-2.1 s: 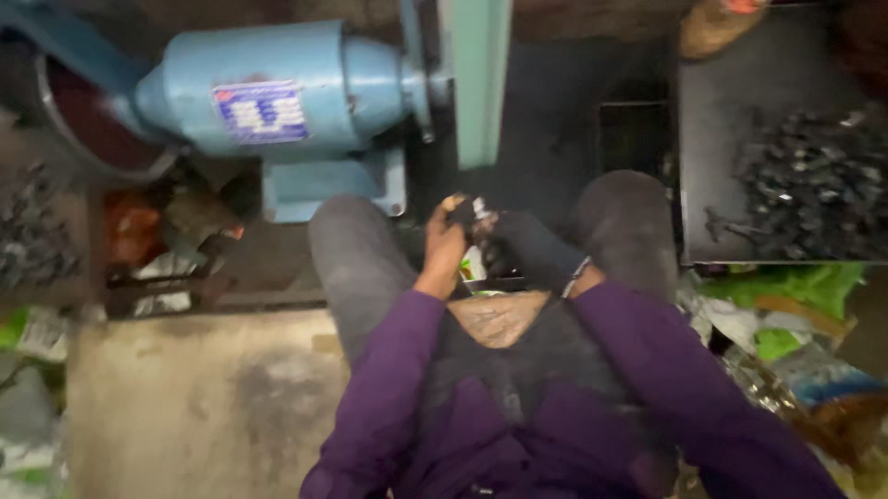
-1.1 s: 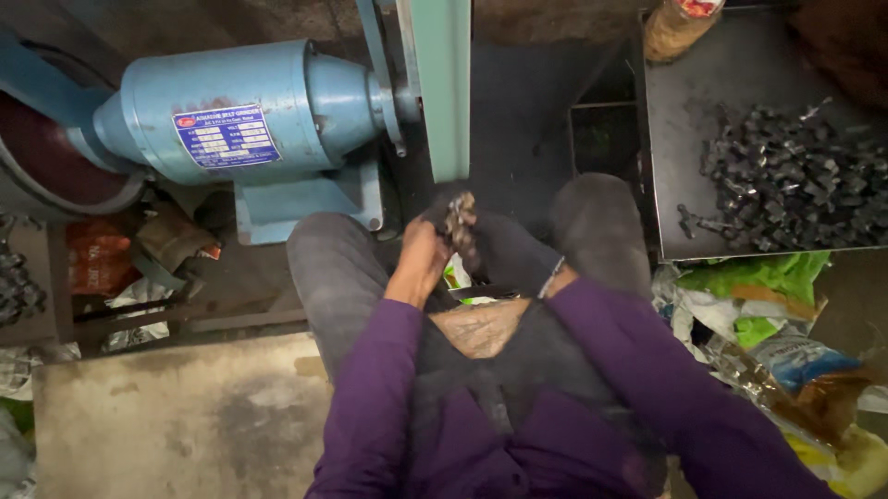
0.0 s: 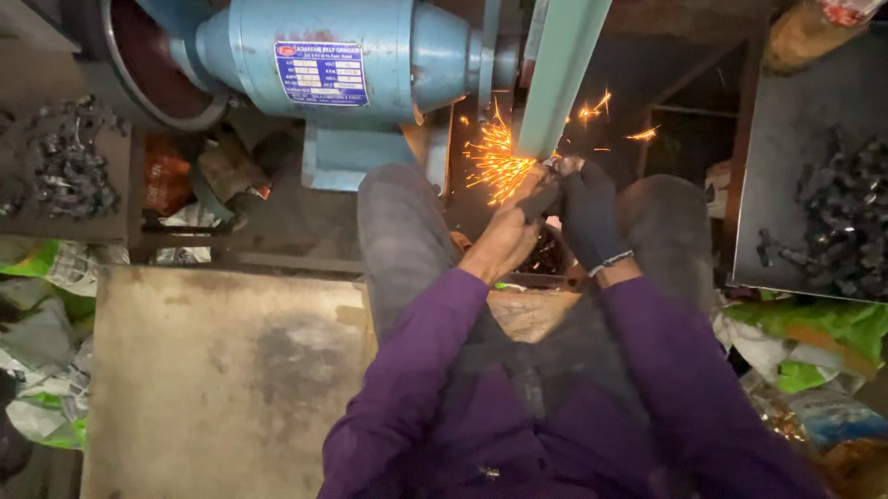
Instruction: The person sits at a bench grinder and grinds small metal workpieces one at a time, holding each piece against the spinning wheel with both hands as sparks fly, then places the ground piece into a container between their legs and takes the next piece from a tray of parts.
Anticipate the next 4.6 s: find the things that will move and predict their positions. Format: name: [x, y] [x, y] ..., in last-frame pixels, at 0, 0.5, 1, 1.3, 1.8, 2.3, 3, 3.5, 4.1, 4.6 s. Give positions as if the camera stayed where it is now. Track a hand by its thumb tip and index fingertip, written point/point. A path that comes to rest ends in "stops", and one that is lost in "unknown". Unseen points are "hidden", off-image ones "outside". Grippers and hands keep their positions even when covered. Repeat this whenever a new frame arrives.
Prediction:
small dark metal workpiece: [552, 168] [526, 176] [530, 202] [561, 165] hidden hidden hidden hidden hidden hidden
small dark metal workpiece: hidden hidden hidden hidden hidden [516, 205] [532, 177] [535, 184] [520, 211] [551, 170]
left hand: [541, 192]/[551, 166] [516, 194]/[529, 175] [498, 201]/[506, 183] [542, 208]/[551, 173] [531, 274]/[545, 240] [487, 216]/[488, 184] [513, 207]/[528, 185] [522, 189]/[544, 177] [518, 200]/[528, 188] [545, 208]/[555, 165]
right hand: [567, 167]/[552, 171] [523, 201]/[516, 215] [532, 206]/[542, 191] [577, 150]/[562, 157] [756, 234]/[772, 218] [522, 218]/[528, 202] [535, 185]/[528, 193] [543, 193]/[534, 196] [539, 214]/[534, 194] [565, 172]/[554, 178]

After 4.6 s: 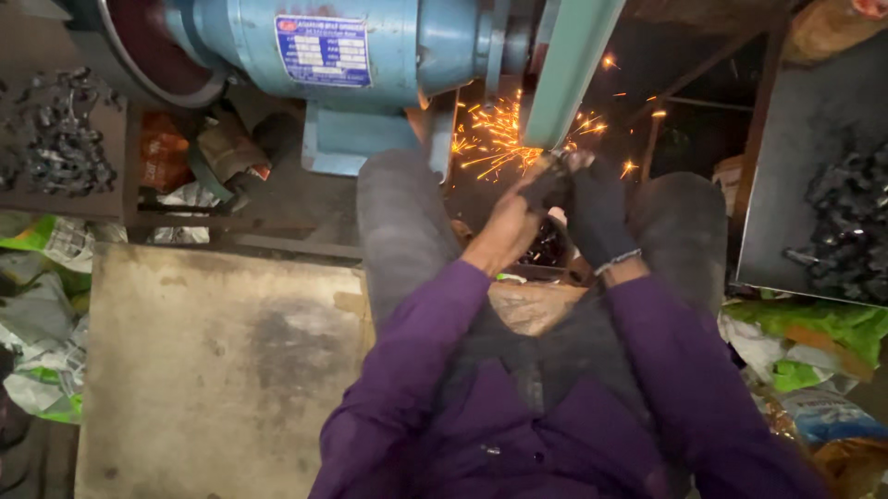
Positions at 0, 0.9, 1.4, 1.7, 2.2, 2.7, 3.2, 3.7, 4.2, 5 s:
small dark metal workpiece: [558, 161] [528, 198] [576, 162] [599, 197] hidden hidden hidden hidden hidden hidden
brown cloth rag: outside outside outside outside outside outside outside outside outside [793, 129]
left hand: [550, 200]/[562, 156] [508, 188]/[518, 173] [554, 198]/[565, 166] [556, 223]/[576, 199] [530, 305]/[547, 251] [356, 301]/[378, 275] [356, 294]/[376, 268] [370, 292]/[377, 278] [370, 297]/[379, 276] [367, 294]/[391, 271]
right hand: [573, 163]/[560, 169] [521, 210]/[537, 186] [600, 145]/[581, 147] [605, 201]/[616, 182] [868, 197]/outside outside [839, 164]/[873, 141] outside outside [772, 143]/[786, 136]

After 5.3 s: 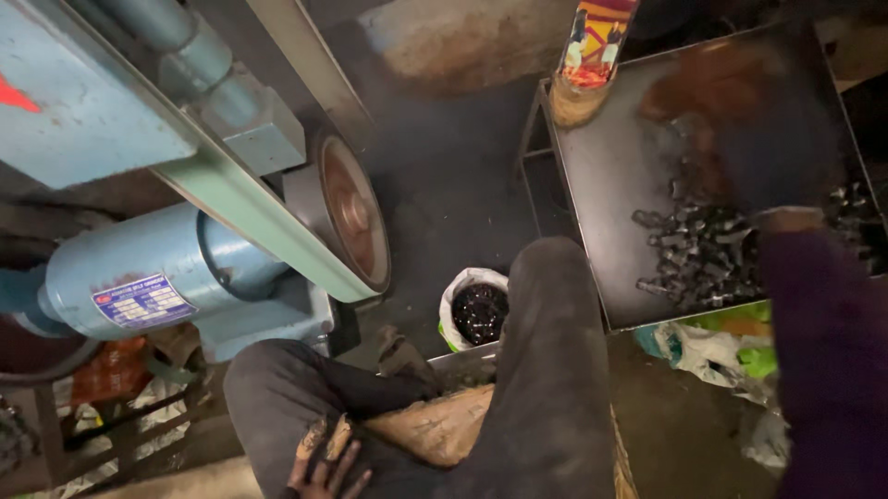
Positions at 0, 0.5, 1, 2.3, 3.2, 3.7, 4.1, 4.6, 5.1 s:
brown cloth rag: [715, 104] [674, 138] [682, 106] hidden [818, 89] stops
pile of dark metal parts: [728, 249] [728, 249] [728, 249] [728, 249] [764, 217] [720, 193] [720, 180] [726, 168] [726, 168]
left hand: [301, 462]/[314, 430] [302, 447]/[315, 421] [299, 447]/[314, 421] [302, 437]/[315, 409] [295, 429]/[305, 404] [274, 448]/[303, 410] [282, 451]/[319, 394] [348, 452]/[344, 397] [460, 386]/[463, 344]
right hand: [720, 113]/[731, 101] [671, 175]/[684, 153] [657, 147]/[681, 113] unknown

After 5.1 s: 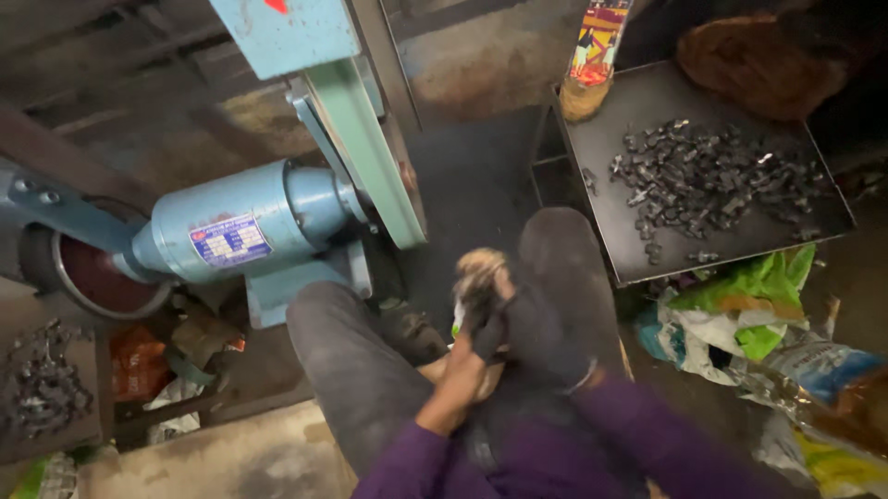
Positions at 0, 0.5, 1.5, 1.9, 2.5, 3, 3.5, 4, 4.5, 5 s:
small dark metal workpiece: [590, 182] [594, 186] [423, 288] [431, 282] [433, 262] [444, 255] [438, 254] [435, 287] [443, 247] [439, 258]
left hand: [486, 340]/[487, 310] [463, 328]/[463, 307] [416, 287]/[414, 265] [424, 278]/[425, 263] [432, 283]/[435, 268] [438, 283]/[438, 259] [429, 269]/[438, 249] [431, 284]/[436, 265] [437, 268]/[440, 245] [435, 260]/[443, 261]
right hand: [510, 259]/[484, 260] [588, 193]/[587, 176] [430, 295]/[426, 299] [436, 288]/[435, 297] [435, 270]/[432, 281] [439, 267]/[434, 268] [440, 250]/[442, 260] [436, 284]/[431, 273] [449, 248]/[448, 258] [440, 281]/[444, 283]

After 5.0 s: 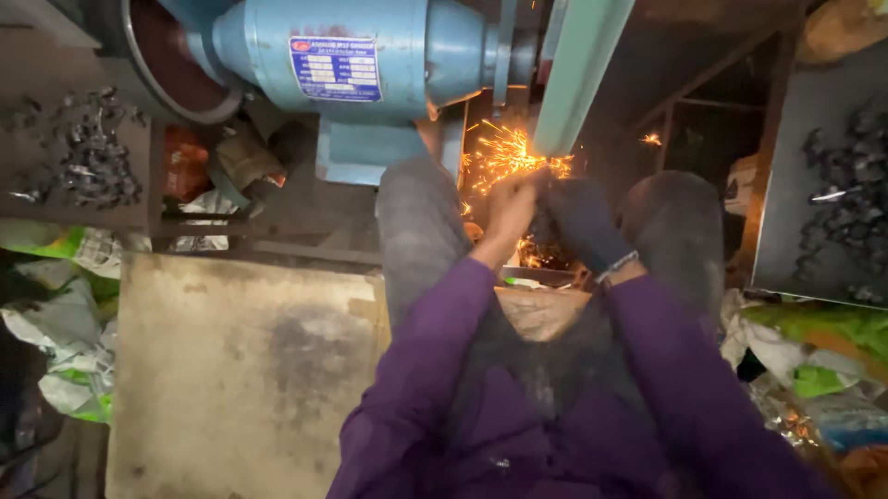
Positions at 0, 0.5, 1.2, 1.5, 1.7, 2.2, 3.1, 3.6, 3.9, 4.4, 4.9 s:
small dark metal workpiece: hidden hidden hidden hidden [529, 205] [538, 174] [541, 178] [534, 205] [537, 209] [533, 197] [563, 168]
left hand: [538, 177]/[545, 181] [534, 195]/[545, 168] [567, 294]/[623, 272] [548, 215]/[561, 198] [515, 205]/[518, 181] [526, 185]/[538, 180] [525, 172]/[543, 167] [521, 195]/[530, 184] [521, 197]/[528, 187] [523, 186]/[530, 173] [548, 191]/[561, 165]
right hand: [538, 204]/[541, 207] [572, 165]/[563, 165] [799, 136]/[816, 130] [610, 181]/[614, 164] [537, 222]/[543, 213] [543, 173]/[534, 183] [549, 172]/[551, 186] [544, 215]/[542, 193] [537, 216]/[531, 202] [557, 192]/[545, 194] [577, 175]/[567, 179]

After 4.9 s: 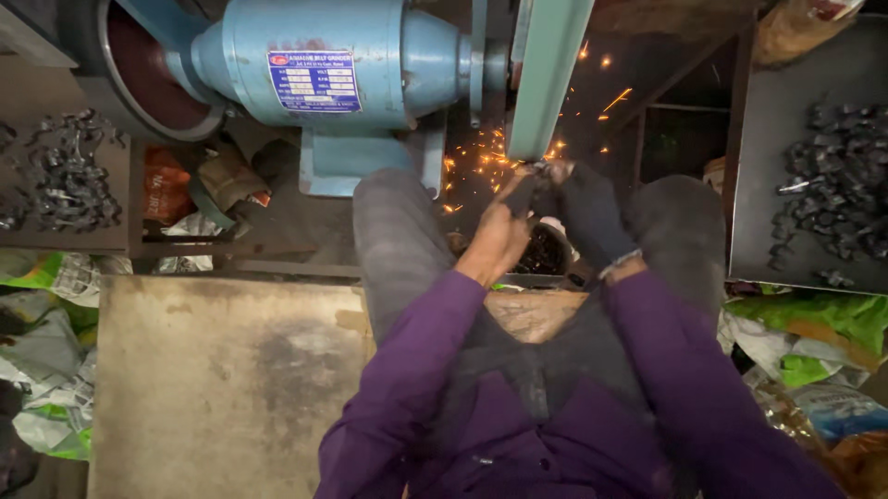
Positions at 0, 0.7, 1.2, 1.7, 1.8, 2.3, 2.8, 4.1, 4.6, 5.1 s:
small dark metal workpiece: [541, 171] [512, 201] [558, 168] hidden hidden hidden hidden hidden hidden hidden
small dark metal workpiece: hidden hidden hidden hidden hidden [529, 201] [522, 172] [515, 208] [543, 166] [527, 176]
left hand: [528, 194]/[539, 168] [507, 193]/[521, 184] [532, 201]/[547, 184] [520, 275]/[540, 245] [517, 275]/[536, 244] [507, 217]/[513, 188] [502, 203]/[515, 181] [510, 200]/[518, 183] [529, 187]/[545, 166] [509, 192]/[517, 183]
right hand: [555, 177]/[546, 181] [515, 209]/[516, 207] [578, 154]/[566, 164] [807, 114]/[821, 101] [808, 118]/[813, 109] [556, 198]/[550, 188] [529, 183]/[517, 190] [533, 208]/[532, 191] [556, 168]/[542, 181] [526, 197]/[515, 203]

